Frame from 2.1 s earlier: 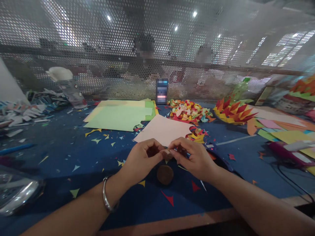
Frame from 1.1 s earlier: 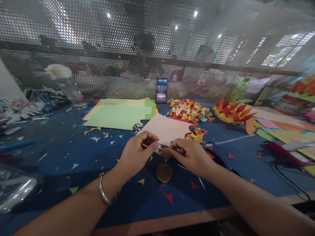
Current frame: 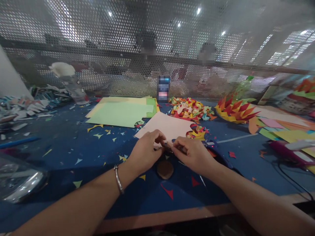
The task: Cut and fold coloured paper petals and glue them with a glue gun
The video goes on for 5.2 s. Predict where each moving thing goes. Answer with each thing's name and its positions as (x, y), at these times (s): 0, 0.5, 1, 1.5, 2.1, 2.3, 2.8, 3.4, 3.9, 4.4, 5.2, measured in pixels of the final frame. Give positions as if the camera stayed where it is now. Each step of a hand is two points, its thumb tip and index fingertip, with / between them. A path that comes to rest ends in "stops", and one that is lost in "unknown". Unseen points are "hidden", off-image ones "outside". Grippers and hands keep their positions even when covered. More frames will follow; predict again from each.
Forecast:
small folded pink and green paper petal: (168, 144) (170, 142) (172, 142) (170, 144) (170, 147) (168, 149) stops
small brown cardboard disc: (164, 145) (163, 142) (163, 141) (152, 153) hidden hidden hidden (152, 157) stops
left hand: (162, 148)/(166, 142) (155, 142)/(159, 143) (157, 141)/(162, 144) (145, 150)/(151, 152) (168, 145)/(166, 144) (168, 144)/(165, 145) (169, 146)/(163, 140) (168, 145)/(164, 138) (168, 146)/(164, 142) stops
right hand: (173, 149)/(177, 153) (172, 145)/(178, 152) (175, 147)/(179, 150) (171, 147)/(177, 153) (173, 150)/(176, 154) (173, 151)/(174, 153) (170, 153)/(171, 153) stops

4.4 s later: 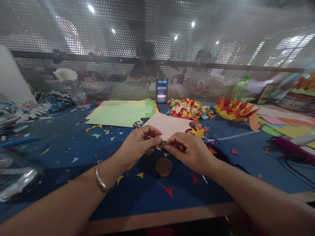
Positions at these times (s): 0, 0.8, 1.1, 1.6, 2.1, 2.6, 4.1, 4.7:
small folded pink and green paper petal: (163, 145) (164, 144) (164, 145) (164, 144) (166, 145) (167, 146) (166, 150) (166, 152)
left hand: (163, 138)/(161, 135) (163, 139)/(161, 137) (165, 141)/(163, 138) (163, 140)/(161, 138) (165, 142)/(162, 142) (169, 145)/(166, 144) (165, 155)/(165, 146) (163, 157)/(165, 148)

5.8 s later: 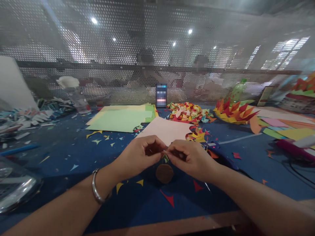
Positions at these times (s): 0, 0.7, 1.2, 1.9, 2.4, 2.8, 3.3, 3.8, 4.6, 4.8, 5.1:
small folded pink and green paper petal: (165, 157) (164, 157) (163, 152) (164, 153) (164, 154) (165, 160) (165, 160) (165, 162) stops
blue glue gun: (220, 155) (220, 155) (220, 155) (221, 146) (228, 143) (214, 148) (206, 150) (204, 157) (202, 160) stops
left hand: (164, 155)/(166, 152) (167, 155)/(164, 153) (162, 148)/(159, 149) (163, 150)/(160, 151) (164, 150)/(161, 151) (164, 154)/(166, 154) (164, 154)/(166, 153) (163, 156)/(166, 156) (163, 157)/(166, 158) stops
right hand: (169, 155)/(170, 159) (168, 156)/(168, 159) (198, 149)/(200, 151) (219, 153)/(224, 155) (227, 149)/(237, 160) (215, 160)/(212, 163) (202, 166)/(212, 173) (199, 169)/(201, 175) (196, 170)/(195, 175) (197, 169)/(198, 178) (196, 170)/(201, 182)

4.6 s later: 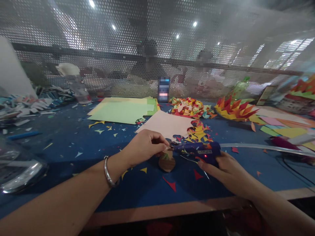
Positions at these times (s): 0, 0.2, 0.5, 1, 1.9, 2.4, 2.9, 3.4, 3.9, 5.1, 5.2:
small folded pink and green paper petal: (168, 153) (168, 153) (168, 154) (167, 153) (169, 144) (171, 142) (168, 139) (167, 139) (142, 145) (136, 144) (136, 144)
blue glue gun: (205, 151) (205, 151) (206, 151) (208, 151) (217, 141) (223, 144) stops
dark-handled scissors: (183, 147) (183, 147) (183, 147) (183, 147) (183, 147) (183, 147) (183, 147) (183, 147) (183, 147) (173, 146) (174, 145)
left hand: (167, 148)/(169, 149) (166, 148)/(169, 149) (167, 148)/(169, 149) (166, 148)/(169, 150) (168, 141)/(167, 140) (170, 139)/(166, 140) (170, 137)/(166, 140) (170, 140)/(163, 137) (145, 141)/(147, 137) (147, 131)/(142, 130) (147, 130)/(144, 129)
right hand: (198, 160)/(196, 165) (198, 160)/(198, 168) (198, 160)/(201, 172) (200, 159)/(202, 168) (214, 146)/(227, 157) (179, 147)/(182, 148) (174, 142)/(174, 146) (172, 143)/(171, 146) (173, 145)/(172, 147) (178, 153)/(179, 154) (178, 152)/(179, 152)

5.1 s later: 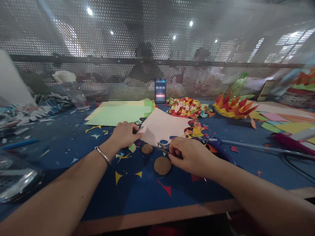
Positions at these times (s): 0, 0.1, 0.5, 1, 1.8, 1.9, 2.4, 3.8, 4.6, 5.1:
pink paper sheet with cut-outs: (162, 126) (162, 125) (153, 120) (147, 112) (149, 121) (149, 121) (147, 122) (141, 118) stops
dark-handled scissors: (167, 148) (168, 147) (170, 141) (171, 139) (215, 117) (213, 115) hidden (200, 128) (224, 141) (222, 145)
yellow paper offcut: (196, 132) (196, 132) (196, 132) (196, 132) (196, 132) (196, 132) (193, 133) (155, 137) stops
left hand: (143, 134)/(138, 133) (143, 132)/(140, 131) (133, 121)/(129, 116) (127, 117)/(120, 109) (137, 127)/(133, 117) (136, 128)/(134, 118) (134, 127)/(131, 116) (158, 131)/(156, 137) (155, 134)/(153, 138) (156, 136)/(155, 138)
right hand: (174, 155)/(174, 156) (173, 154)/(174, 155) (174, 147)/(176, 149) (174, 141)/(176, 144) (206, 114)/(208, 110) (204, 119)/(204, 112) (198, 125)/(199, 118) (198, 131)/(197, 123) (227, 146)/(225, 134) unknown

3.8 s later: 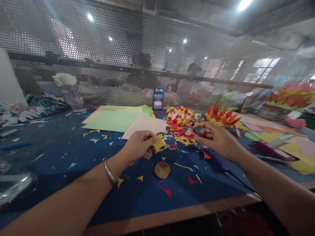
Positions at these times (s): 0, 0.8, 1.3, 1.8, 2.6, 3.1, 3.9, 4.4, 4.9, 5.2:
dark-handled scissors: (198, 135) (216, 147) (215, 151) (214, 155) stops
yellow paper offcut: (159, 142) (157, 141) (157, 143) (158, 144) (157, 144) (155, 139) (154, 139) (158, 143) (169, 138) (175, 135)
left hand: (159, 137)/(157, 143) (156, 140)/(154, 143) (157, 141)/(156, 144) (159, 142)/(157, 144) (158, 142)/(157, 144) (154, 141)/(156, 133) (153, 139)/(155, 134) (147, 135)/(147, 120) (148, 133)/(150, 126) (148, 132)/(149, 127)
right hand: (194, 138)/(194, 131) (218, 152)/(216, 142) unknown

